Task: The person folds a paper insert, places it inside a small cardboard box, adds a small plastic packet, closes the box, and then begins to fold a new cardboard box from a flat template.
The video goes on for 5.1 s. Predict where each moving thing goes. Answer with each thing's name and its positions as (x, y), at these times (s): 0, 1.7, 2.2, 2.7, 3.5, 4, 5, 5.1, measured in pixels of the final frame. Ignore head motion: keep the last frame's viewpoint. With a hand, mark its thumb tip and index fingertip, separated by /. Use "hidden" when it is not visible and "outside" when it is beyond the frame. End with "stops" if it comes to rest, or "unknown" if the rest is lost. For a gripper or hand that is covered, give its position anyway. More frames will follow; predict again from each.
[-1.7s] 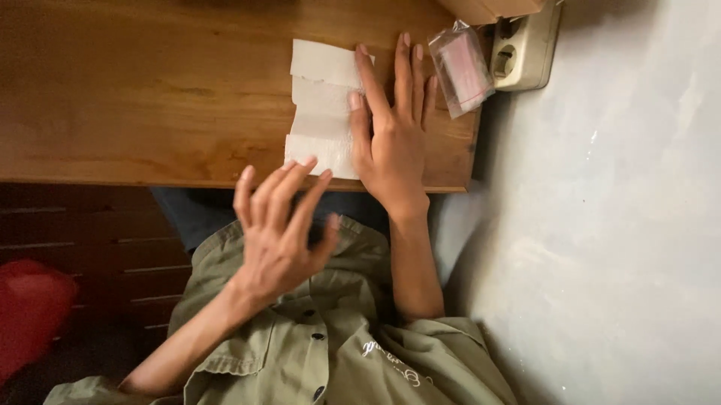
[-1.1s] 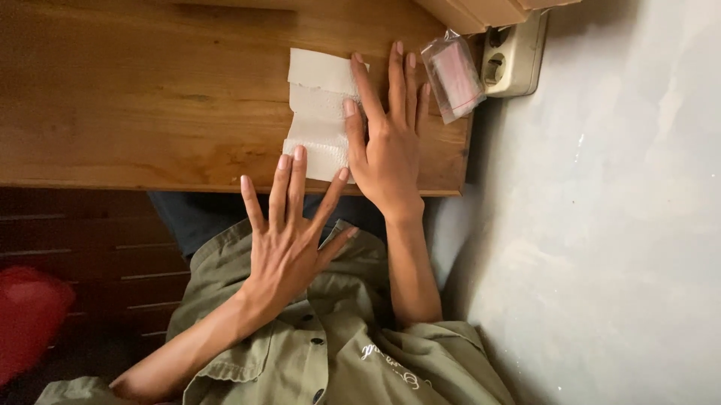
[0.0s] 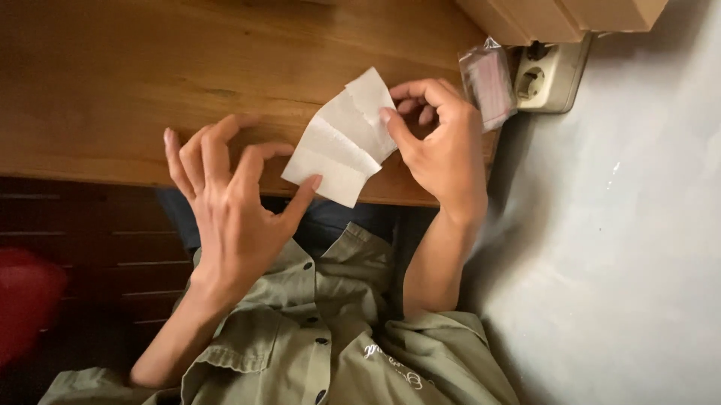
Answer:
white paper insert: (342, 138) outside outside outside outside outside outside outside
right hand: (386, 112)/(389, 103) outside outside outside outside outside outside outside

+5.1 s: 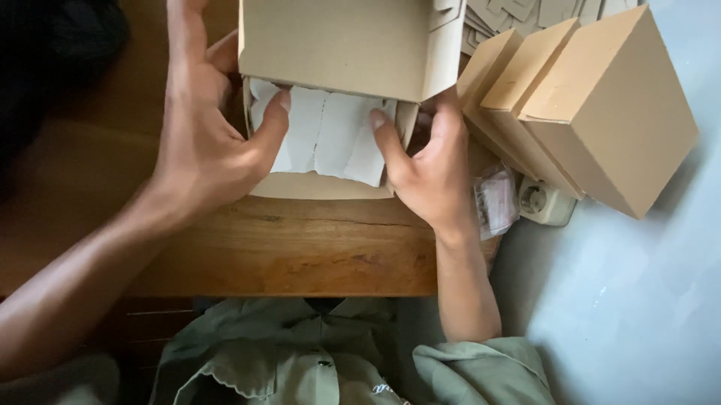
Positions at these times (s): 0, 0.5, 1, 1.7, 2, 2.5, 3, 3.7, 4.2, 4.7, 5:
white paper insert: (322, 133) (317, 126) (325, 129) (317, 129) (317, 130) (317, 134) (326, 130) (303, 157) stops
small cardboard box: (333, 101) (325, 99) (337, 100) (326, 101) (325, 103) (324, 107) (329, 103) (327, 98) (330, 106) (316, 119) (312, 131)
small clear zip packet: hidden hidden hidden hidden hidden hidden hidden hidden hidden outside (330, 138)
left hand: (283, 91)/outside (296, 105)/outside (312, 130)/outside (284, 133)/(247, 2) (244, 98)/(257, 29) (256, 152)/outside (244, 141)/outside outside unknown
right hand: (376, 113)/(406, 72) (362, 123)/(396, 81) (347, 136)/(404, 129) (344, 155)/(399, 92) (346, 163)/(391, 114) (352, 137)/(383, 87) (366, 116)/(375, 97) (382, 113)/(401, 150) (383, 125)/(378, 121) (380, 122)/(417, 48) (394, 141)/(413, 66)

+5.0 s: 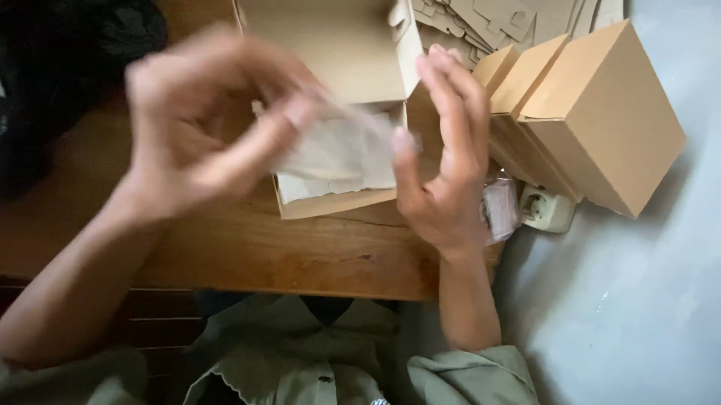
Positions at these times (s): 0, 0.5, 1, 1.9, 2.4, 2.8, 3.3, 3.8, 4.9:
small cardboard box: (332, 113) (332, 113) (340, 116) (355, 133) (345, 149) (338, 159) (334, 182) (300, 216) (326, 209)
small clear zip packet: (340, 144) (358, 163) (368, 142) (332, 164) (320, 149) (320, 149) (320, 149) (320, 149) hidden
left hand: (304, 97)/(312, 89) (328, 113)/(314, 70) (295, 62)/outside (269, 84)/(260, 29) unknown
right hand: (404, 132)/(422, 66) (353, 166)/(351, 151) (387, 146)/(386, 146) (361, 183)/(355, 121) (439, 139)/(446, 153) (437, 147)/(478, 102) (423, 167)/(471, 114) (365, 253)/(386, 188) (421, 223)/(369, 207)

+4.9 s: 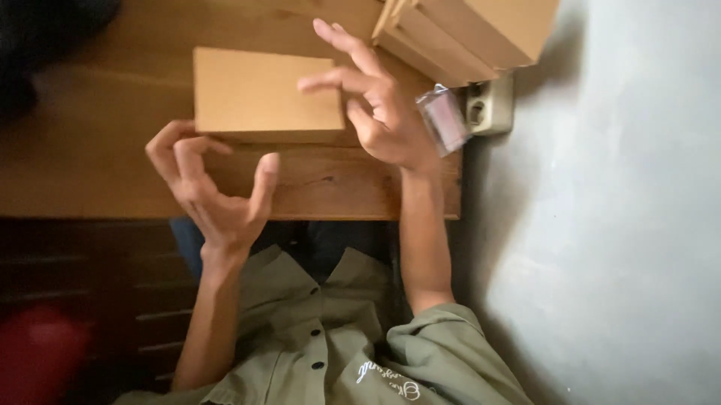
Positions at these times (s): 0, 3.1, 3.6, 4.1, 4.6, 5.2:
small cardboard box: (268, 94) outside stops
flat cardboard box template: hidden hidden hidden (233, 70) (246, 157) (278, 141)
right hand: (357, 105)/(304, 88) (330, 63)/(308, 57) (335, 52)/(311, 44) (332, 63)/(308, 55) (391, 172)/(358, 149) (317, 165)/(313, 123)

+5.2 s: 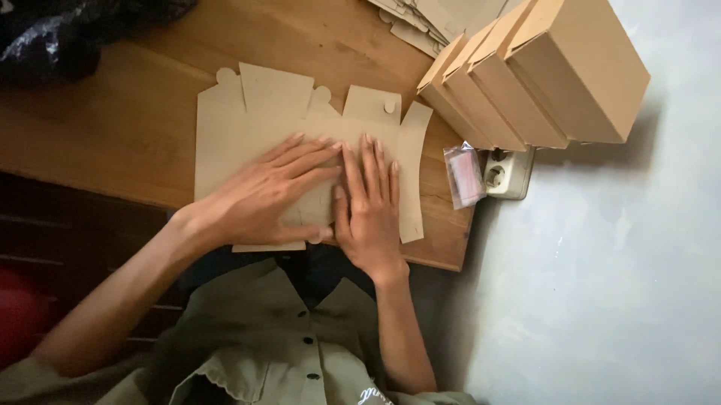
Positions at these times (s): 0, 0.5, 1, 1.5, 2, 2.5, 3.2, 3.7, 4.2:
left hand: (330, 233)/(342, 167) (286, 193)/(257, 116) (292, 211)/(245, 108) (290, 222)/(255, 91) (329, 219)/(305, 120) (326, 194)/(307, 114) (286, 168)/(237, 82) (281, 165)/(237, 84) (285, 167)/(252, 102)
right hand: (342, 188)/(347, 148) (323, 189)/(340, 144) (263, 151)/(271, 99) (348, 183)/(363, 140) (371, 187)/(389, 148) (372, 188)/(388, 150) (354, 185)/(367, 145) (308, 194)/(320, 147) (364, 194)/(379, 157)

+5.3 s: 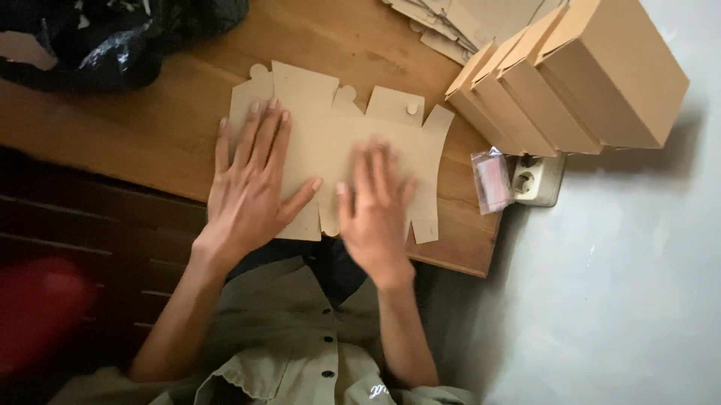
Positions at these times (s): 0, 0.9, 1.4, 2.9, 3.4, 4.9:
flat cardboard box template: (333, 155) (331, 149) (334, 145) (333, 143) (326, 151) (304, 154)
left hand: (319, 179)/(286, 112) (332, 207)/(293, 109) (336, 204)/(292, 109) (329, 198)/(296, 95) (312, 207)/(287, 107) (374, 209)/(391, 163)
right hand: (340, 183)/(358, 142) (404, 190)/(414, 158) (405, 231)/(406, 171) (388, 197)/(410, 158) (417, 201)/(431, 174) (397, 185)/(412, 187)

